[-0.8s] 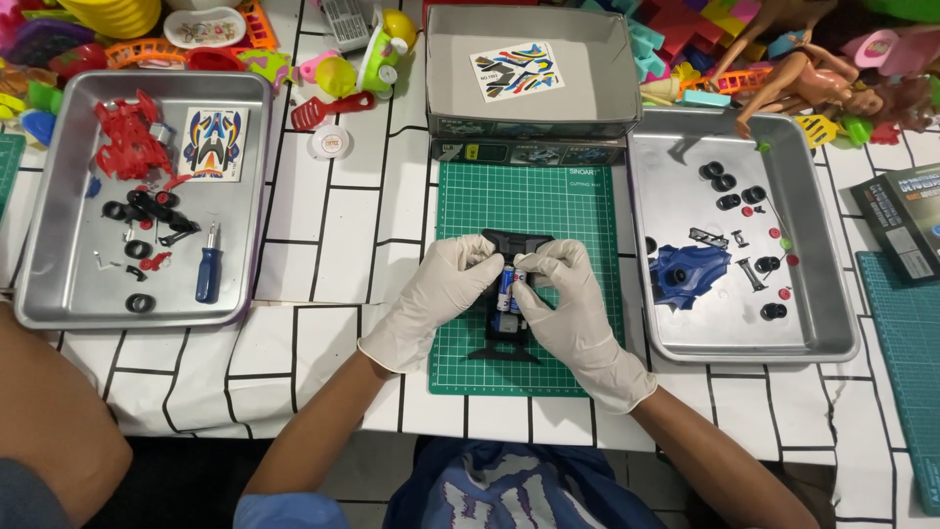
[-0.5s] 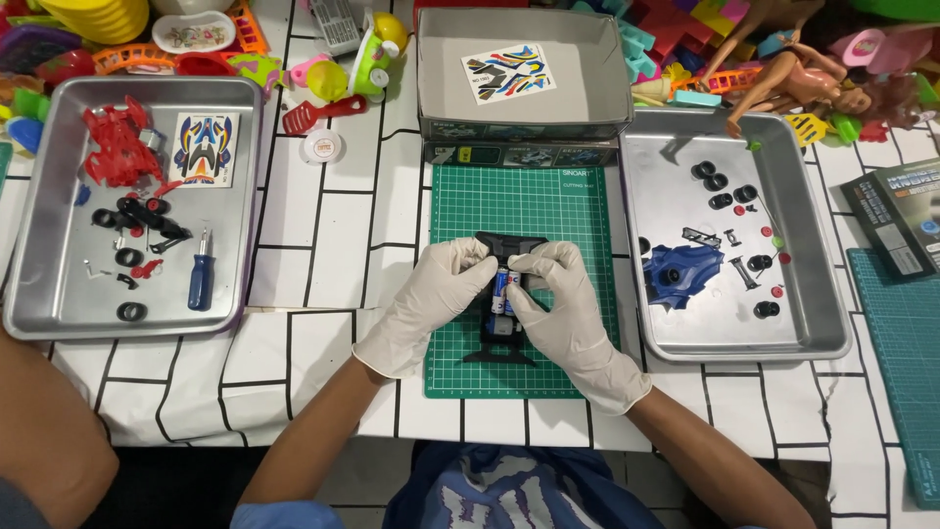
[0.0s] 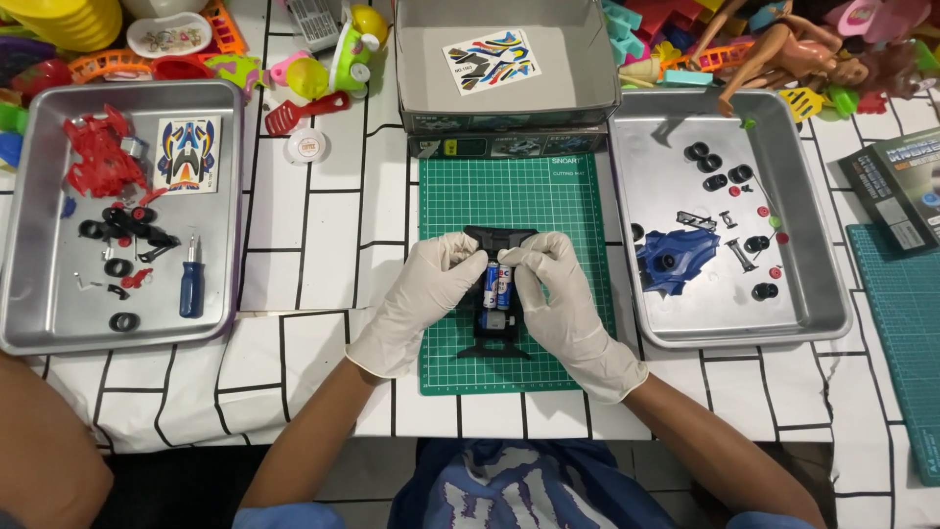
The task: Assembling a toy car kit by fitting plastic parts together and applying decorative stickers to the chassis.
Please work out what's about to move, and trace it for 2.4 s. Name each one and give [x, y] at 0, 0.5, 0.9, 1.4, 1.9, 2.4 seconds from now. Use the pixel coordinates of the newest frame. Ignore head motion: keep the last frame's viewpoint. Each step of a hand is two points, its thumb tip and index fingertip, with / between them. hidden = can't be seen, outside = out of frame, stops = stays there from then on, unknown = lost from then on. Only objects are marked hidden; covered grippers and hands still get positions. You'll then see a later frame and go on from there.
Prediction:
left hand: [484, 259]/[486, 264] [483, 258]/[484, 268] [483, 259]/[484, 268] [483, 258]/[484, 268] [482, 260]/[481, 271] [482, 255]/[467, 275]

